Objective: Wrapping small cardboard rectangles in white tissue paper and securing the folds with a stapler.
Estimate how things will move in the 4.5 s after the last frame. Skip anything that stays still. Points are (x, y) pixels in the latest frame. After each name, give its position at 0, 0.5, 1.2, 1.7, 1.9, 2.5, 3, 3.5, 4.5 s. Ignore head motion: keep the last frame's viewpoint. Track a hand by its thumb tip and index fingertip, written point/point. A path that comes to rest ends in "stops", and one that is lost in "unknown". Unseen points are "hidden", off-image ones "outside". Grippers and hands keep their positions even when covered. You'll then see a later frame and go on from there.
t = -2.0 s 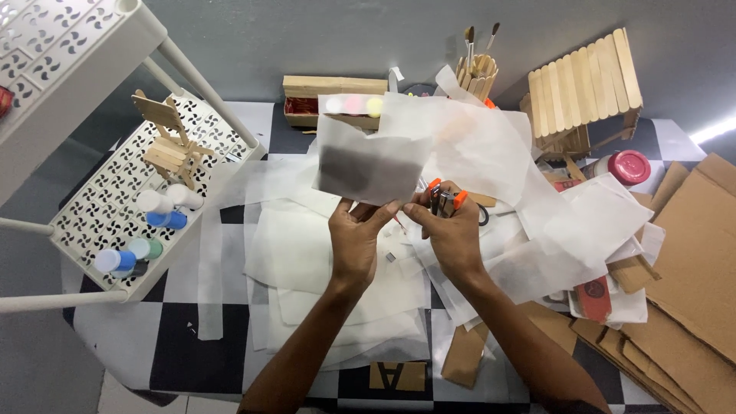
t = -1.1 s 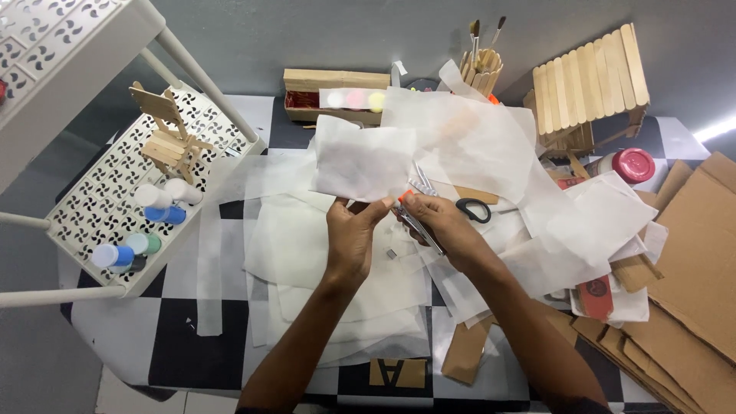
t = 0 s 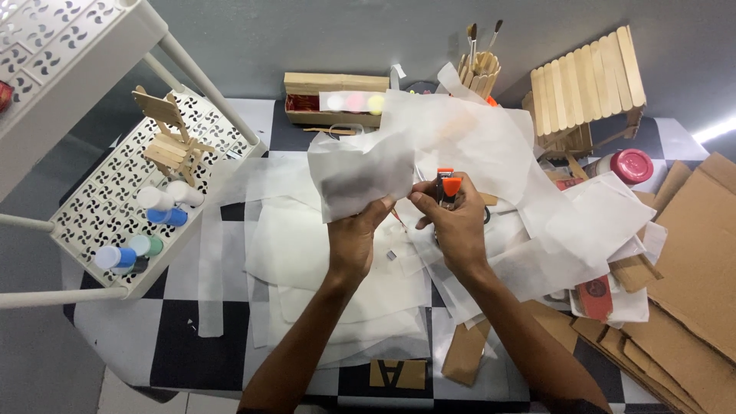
metal stapler with orange tips: (447, 189) (447, 194) (451, 190) (435, 216) (439, 222) (446, 187) (452, 187) (451, 188) (438, 195)
left hand: (393, 196)/(378, 172) (394, 196)/(383, 172) (402, 195)/(400, 181) (388, 197)/(383, 180) (392, 199)/(386, 182) (396, 201)/(386, 179) (399, 202)/(389, 180) (401, 203)/(397, 182) (397, 202)/(394, 186)
right hand: (411, 197)/(429, 185) (413, 192)/(424, 186) (416, 193)/(432, 182) (422, 187)/(419, 204) (420, 188)/(417, 214) (416, 194)/(427, 183) (418, 195)/(436, 182) (415, 196)/(431, 182) (418, 197)/(425, 197)

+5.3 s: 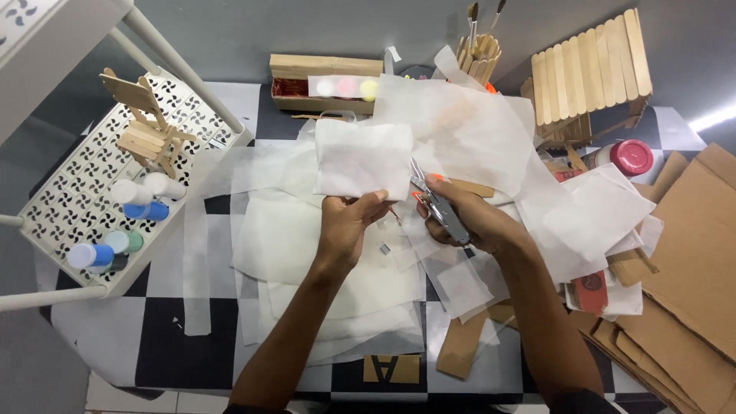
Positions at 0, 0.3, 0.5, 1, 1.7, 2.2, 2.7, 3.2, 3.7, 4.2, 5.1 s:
white tissue-wrapped rectangle: (363, 161) (360, 159) (365, 159) (366, 160) (370, 172) (371, 172) (373, 174) (377, 175) (376, 174) (375, 175) (361, 164)
metal stapler with orange tips: (440, 212) (436, 217) (430, 220) (422, 217) (431, 219) (429, 218) (427, 218) (430, 222) (428, 216) (430, 222) (456, 196)
left hand: (387, 194)/(376, 184) (385, 190)/(376, 180) (389, 191)/(378, 182) (387, 195)/(375, 185) (390, 201)/(382, 196) (389, 202)/(382, 199) (389, 204)/(380, 199) (390, 204)/(379, 197) (389, 204)/(379, 197) (389, 206)/(379, 199) (381, 189)/(370, 183)
right hand: (426, 170)/(424, 212) (414, 177)/(418, 211) (404, 189)/(411, 215) (400, 183)/(405, 210) (401, 183)/(410, 214) (401, 181)/(413, 215) (398, 183)/(412, 216) (400, 190)/(417, 218) (401, 180)/(413, 215) (402, 190)/(417, 219) (432, 161)/(447, 200)

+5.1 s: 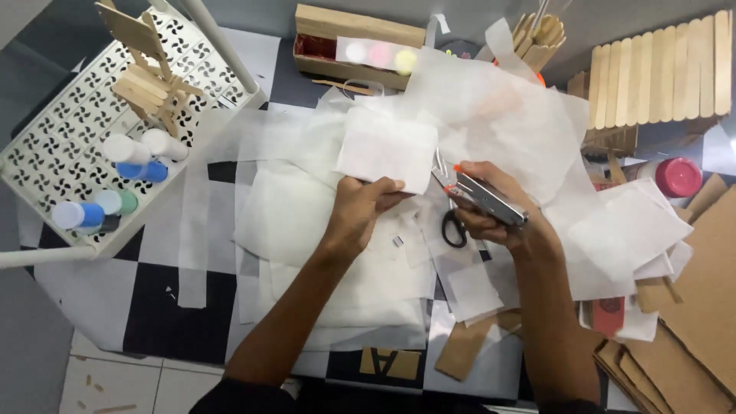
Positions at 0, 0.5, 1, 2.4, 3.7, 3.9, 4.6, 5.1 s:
white tissue-wrapped rectangle: (388, 149) (397, 155) (393, 158) (410, 164) (460, 159) (460, 158) (455, 148) (459, 150)
metal stapler with orange tips: (488, 199) (462, 214) (456, 220) (529, 218) (505, 210) (504, 212) (494, 211) (495, 216)
left hand: (407, 181)/(392, 171) (411, 191)/(396, 179) (412, 195)/(397, 183) (408, 201)/(406, 172) (440, 191)/(423, 172) (440, 196)/(422, 174) (434, 192)/(412, 162) (435, 197)/(408, 162)
right hand: (467, 157)/(476, 202) (438, 171)/(445, 215) (430, 175)/(438, 217) (486, 214)/(510, 203) (464, 197)/(491, 197) (464, 199)/(490, 200) (459, 200)/(477, 201) (447, 207)/(468, 201)

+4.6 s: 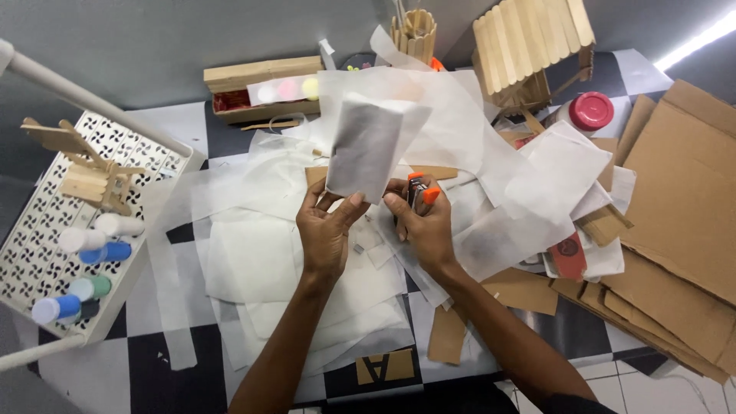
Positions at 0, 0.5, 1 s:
right hand: (386, 193)/(404, 189) (376, 202)/(396, 192) (377, 211)/(394, 197)

